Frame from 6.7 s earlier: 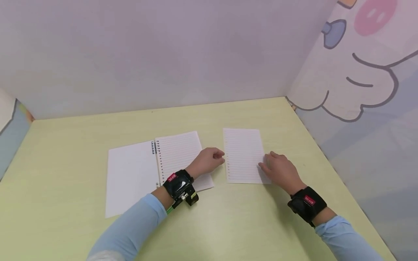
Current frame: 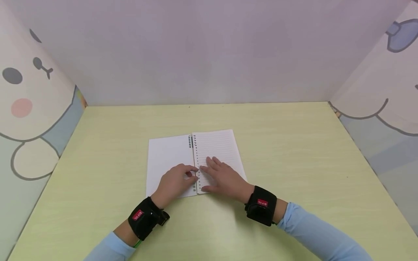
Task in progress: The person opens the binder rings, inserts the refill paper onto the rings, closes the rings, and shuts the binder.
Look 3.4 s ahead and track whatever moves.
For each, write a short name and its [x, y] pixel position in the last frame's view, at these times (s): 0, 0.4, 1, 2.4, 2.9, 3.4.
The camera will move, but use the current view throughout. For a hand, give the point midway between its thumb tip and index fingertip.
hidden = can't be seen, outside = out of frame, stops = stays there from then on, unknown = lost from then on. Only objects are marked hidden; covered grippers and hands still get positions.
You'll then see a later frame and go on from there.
left hand: [201, 175] [201, 177] [201, 178] [200, 185] stops

